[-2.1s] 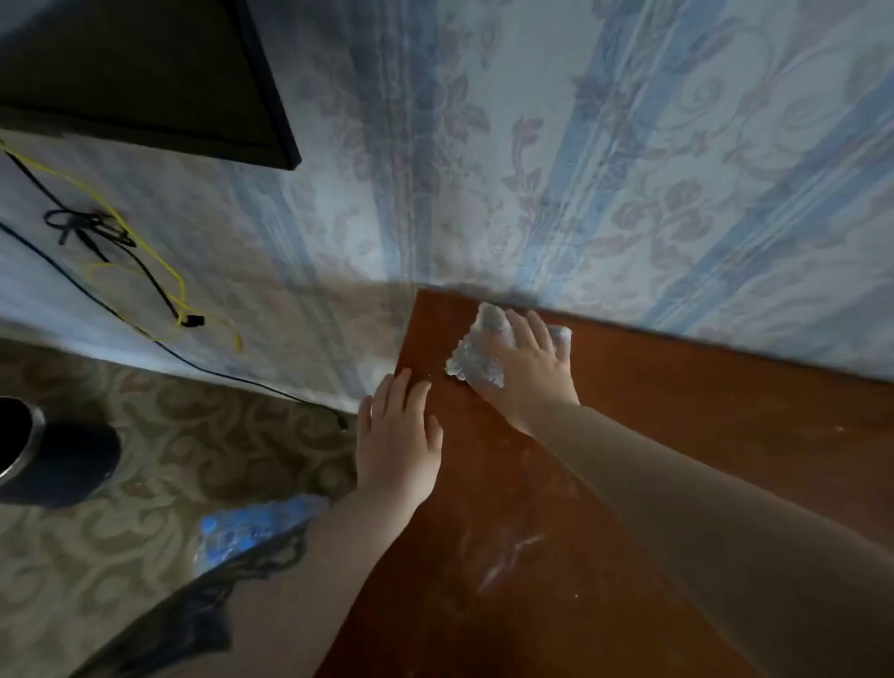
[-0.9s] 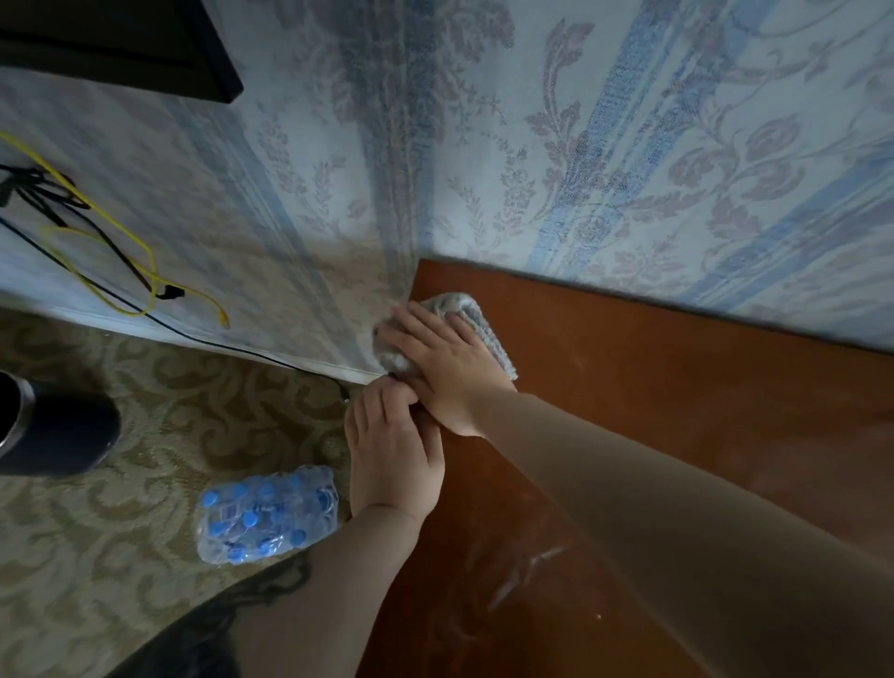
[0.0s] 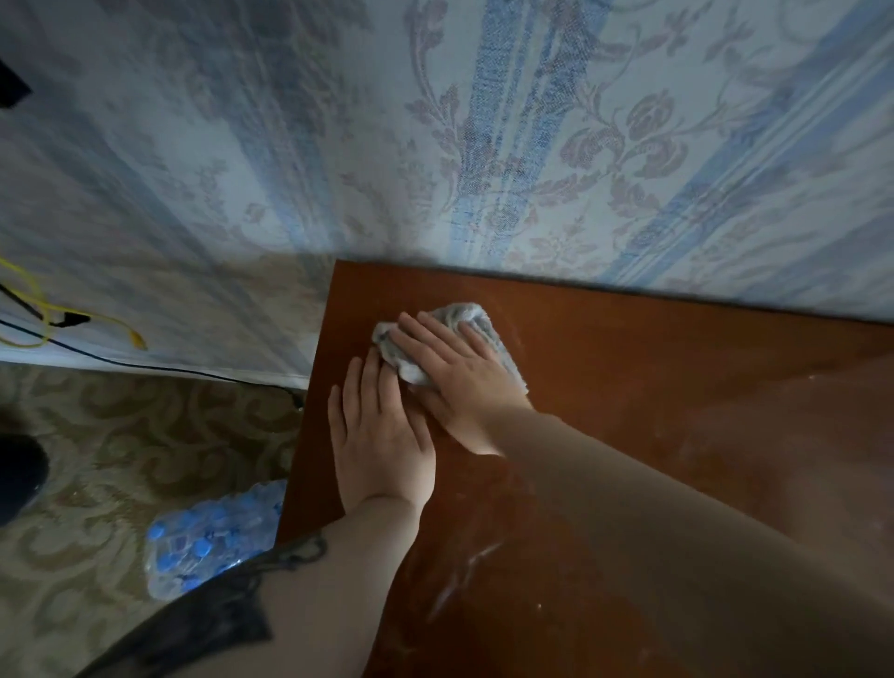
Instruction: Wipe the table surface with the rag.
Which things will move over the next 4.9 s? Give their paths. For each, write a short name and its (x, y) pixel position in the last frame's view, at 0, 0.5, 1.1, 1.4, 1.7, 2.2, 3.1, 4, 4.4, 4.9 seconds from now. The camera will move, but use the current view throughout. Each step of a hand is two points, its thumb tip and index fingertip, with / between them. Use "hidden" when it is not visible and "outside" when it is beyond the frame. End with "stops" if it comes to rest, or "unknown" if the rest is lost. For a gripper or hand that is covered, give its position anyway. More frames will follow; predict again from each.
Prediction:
gray rag: (444, 347) (483, 357) (565, 312) (460, 345) (463, 308) (413, 383) (420, 428) (364, 482) (384, 462) (376, 500)
left hand: (400, 403)/(382, 362) (403, 402)/(385, 362) (401, 402)/(386, 362) (401, 403)/(386, 366) (399, 404)/(384, 361) (358, 464)/(340, 417) (357, 469)/(344, 419) (322, 588)/(306, 528) (331, 588)/(329, 523) (323, 587)/(310, 525)
right hand: (416, 378)/(397, 321) (463, 391)/(443, 339) (541, 335)/(538, 293) (452, 383)/(424, 344) (433, 332)/(427, 285) (384, 414)/(375, 355) (396, 461)/(382, 401) (356, 531)/(315, 477) (364, 505)/(336, 445) (381, 547)/(337, 494)

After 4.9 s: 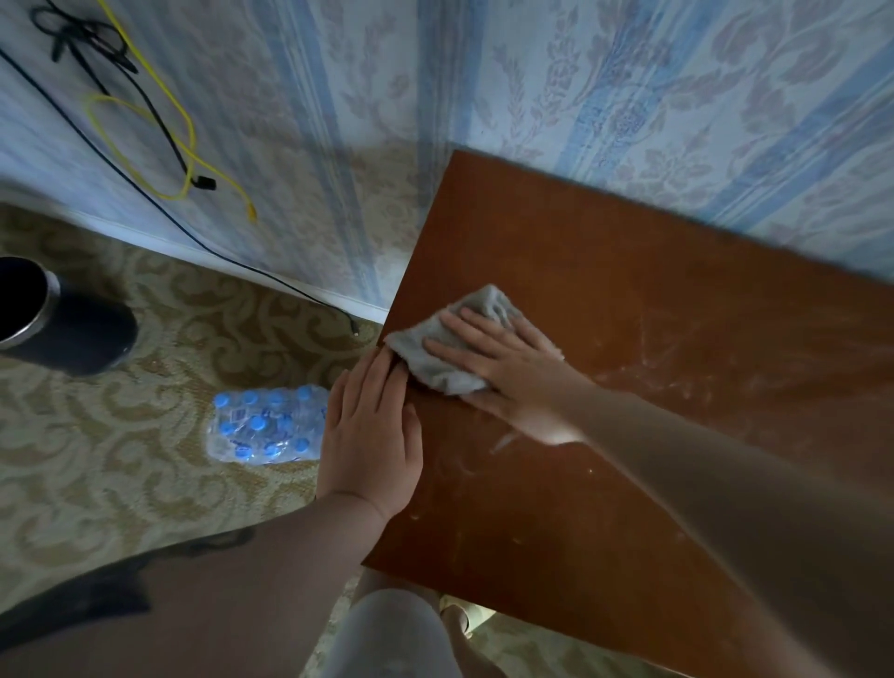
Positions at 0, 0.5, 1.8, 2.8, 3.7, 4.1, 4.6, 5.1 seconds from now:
gray rag: (464, 341) (485, 314) (548, 259) (576, 209) (573, 195) (596, 208) (600, 213) (511, 207)
left hand: (406, 401)/(398, 357) (407, 400)/(403, 354) (486, 276)/(476, 241) (487, 275)/(474, 246) (482, 276)/(474, 260) (484, 275)/(474, 246) (486, 275)/(476, 248) (478, 284)/(466, 247)
right hand: (459, 383)/(431, 328) (468, 354)/(456, 297) (527, 288)/(528, 235) (554, 240)/(553, 194) (544, 219)/(559, 175) (566, 232)/(582, 187) (558, 229)/(589, 186) (486, 235)/(491, 184)

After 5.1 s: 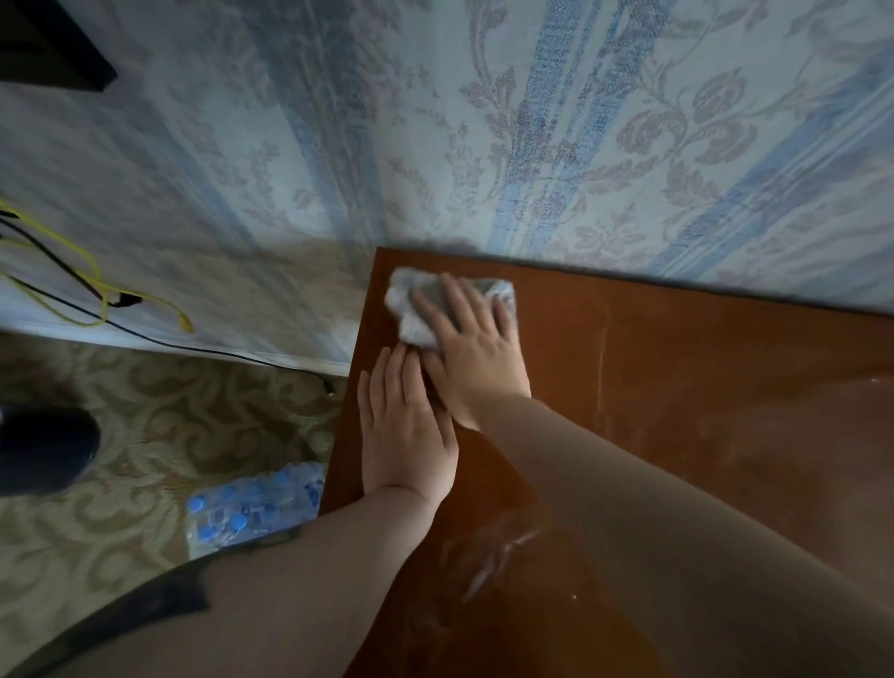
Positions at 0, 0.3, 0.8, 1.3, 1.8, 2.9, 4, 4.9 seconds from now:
gray rag: (447, 308) (492, 284) (426, 285) (451, 377) (565, 413) (602, 300) (665, 300) (535, 324)
left hand: (426, 397)/(408, 355) (401, 433)/(380, 381) (383, 435)/(348, 392) (389, 440)/(388, 395) (505, 428)/(522, 369) (535, 381)/(513, 341) (529, 382)/(513, 342) (406, 432)/(400, 381)
right hand: (425, 342)/(421, 286) (466, 312)/(473, 261) (392, 313)/(402, 258) (433, 415)/(428, 350) (545, 457)/(532, 395) (570, 327)/(580, 277) (631, 319)/(646, 277) (504, 353)/(523, 299)

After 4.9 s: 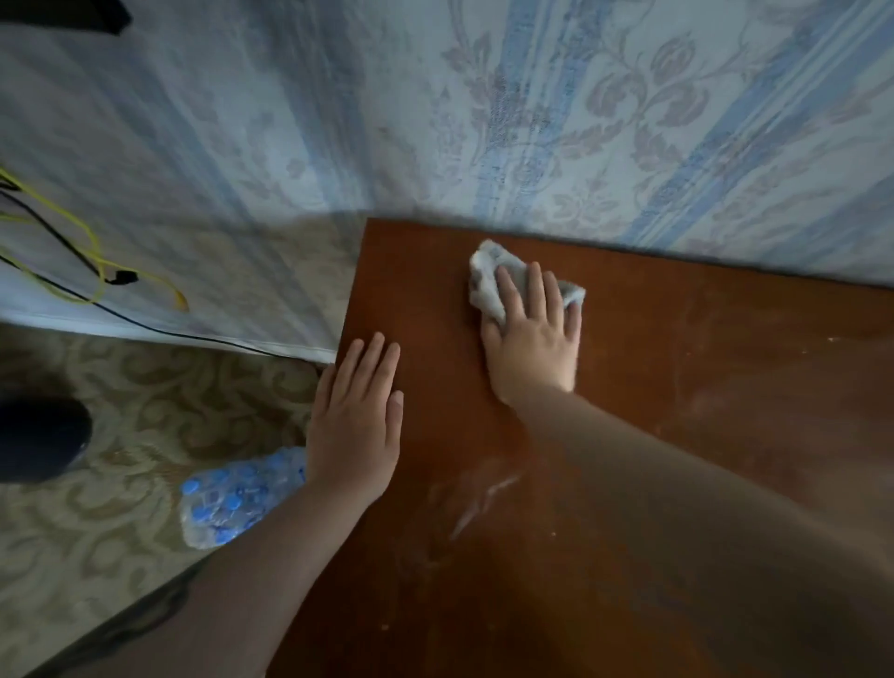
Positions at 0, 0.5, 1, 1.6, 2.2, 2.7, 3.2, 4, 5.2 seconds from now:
gray rag: (517, 287) (453, 315) (392, 401) (361, 466) (352, 485) (367, 581) (450, 604) (481, 550) (538, 451)
left hand: (396, 384)/(390, 341) (359, 395)/(363, 352) (351, 433)/(349, 382) (305, 501)/(311, 444) (281, 553)/(292, 493) (286, 554)/(273, 502) (382, 543)/(357, 486) (402, 517)/(376, 461) (419, 496)/(395, 444)
right hand: (488, 315)/(505, 264) (420, 352)/(436, 296) (377, 440)/(379, 377) (386, 516)/(349, 451) (315, 533)/(310, 472) (316, 677)/(315, 596) outside/(408, 605) (459, 600)/(436, 533) (516, 479)/(519, 420)

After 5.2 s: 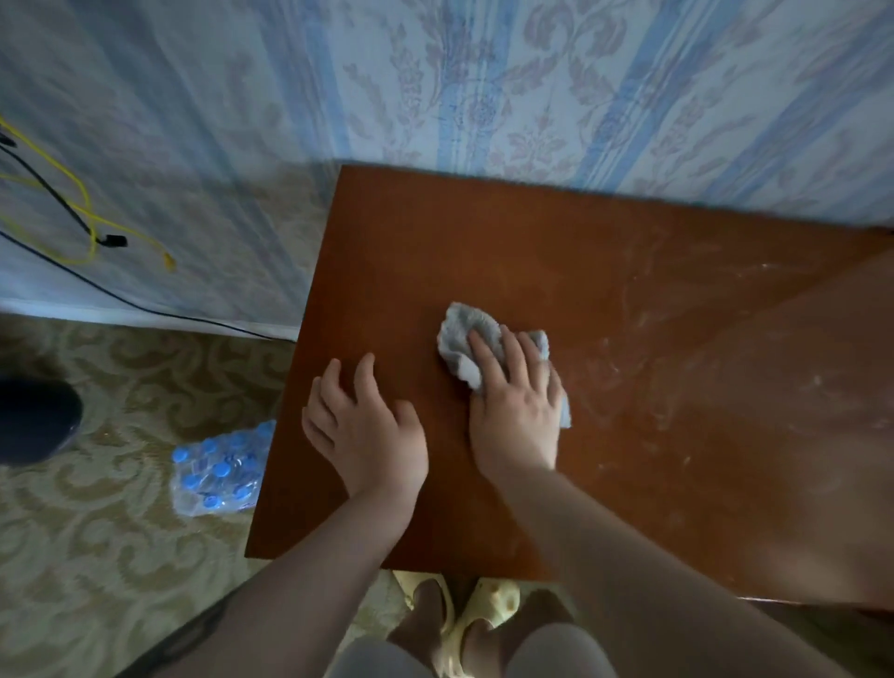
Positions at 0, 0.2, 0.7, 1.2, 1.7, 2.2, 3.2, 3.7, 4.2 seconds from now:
gray rag: (494, 356) (474, 419) (508, 363) (504, 296) (490, 284) (468, 340) (517, 349) (523, 318) (519, 307)
left hand: (387, 400)/(364, 356) (419, 345)/(416, 310) (439, 338)/(419, 304) (435, 343)/(418, 306) (438, 346)/(416, 309) (443, 349)/(415, 312) (429, 348)/(414, 310) stops
right hand: (475, 381)/(477, 331) (465, 460)/(441, 409) (522, 396)/(492, 350) (513, 327)/(499, 284) (478, 327)/(475, 282) (463, 386)/(450, 343) (483, 359)/(494, 317) (501, 338)/(506, 292) (485, 321)/(501, 284)

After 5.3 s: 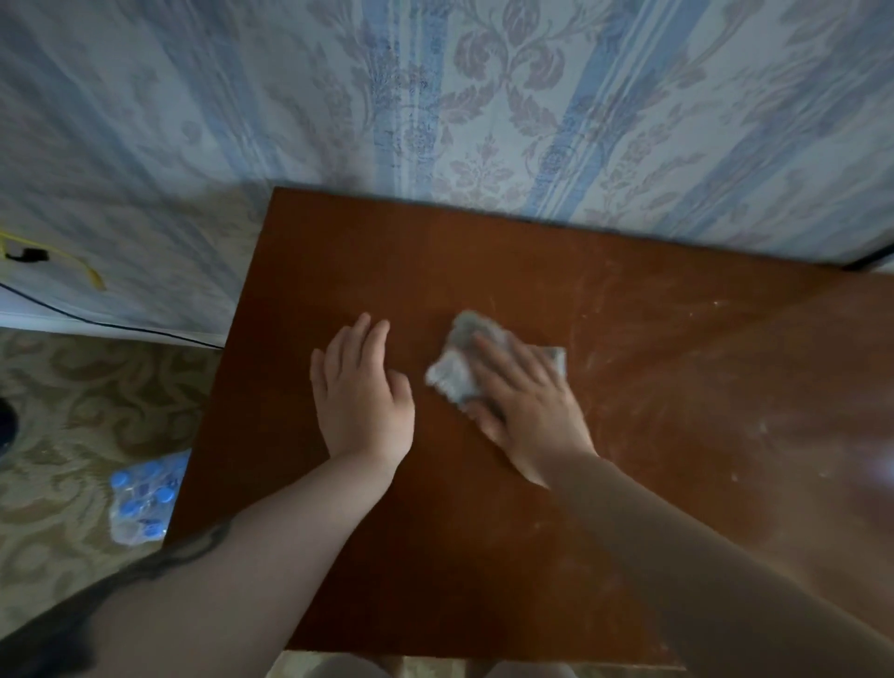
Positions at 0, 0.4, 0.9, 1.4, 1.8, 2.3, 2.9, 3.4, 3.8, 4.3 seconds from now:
gray rag: (486, 363) (488, 335) (499, 279) (514, 244) (498, 258) (498, 238) (466, 310) (481, 411) (441, 487) (394, 501)
left hand: (385, 367)/(375, 319) (404, 324)/(382, 285) (405, 321)/(381, 283) (406, 322)/(382, 284) (406, 321)/(382, 284) (407, 323)/(381, 284) (407, 327)/(385, 289) (428, 401)/(438, 360) (389, 449)/(401, 410) (278, 515)/(296, 462)
right hand: (469, 398)/(467, 353) (474, 370)/(460, 330) (489, 308)/(473, 271) (493, 264)/(492, 231) (489, 288)/(478, 248) (477, 258)/(481, 221) (452, 347)/(430, 310) (459, 453)/(433, 402) (417, 535)/(397, 475) (390, 553)/(362, 496)

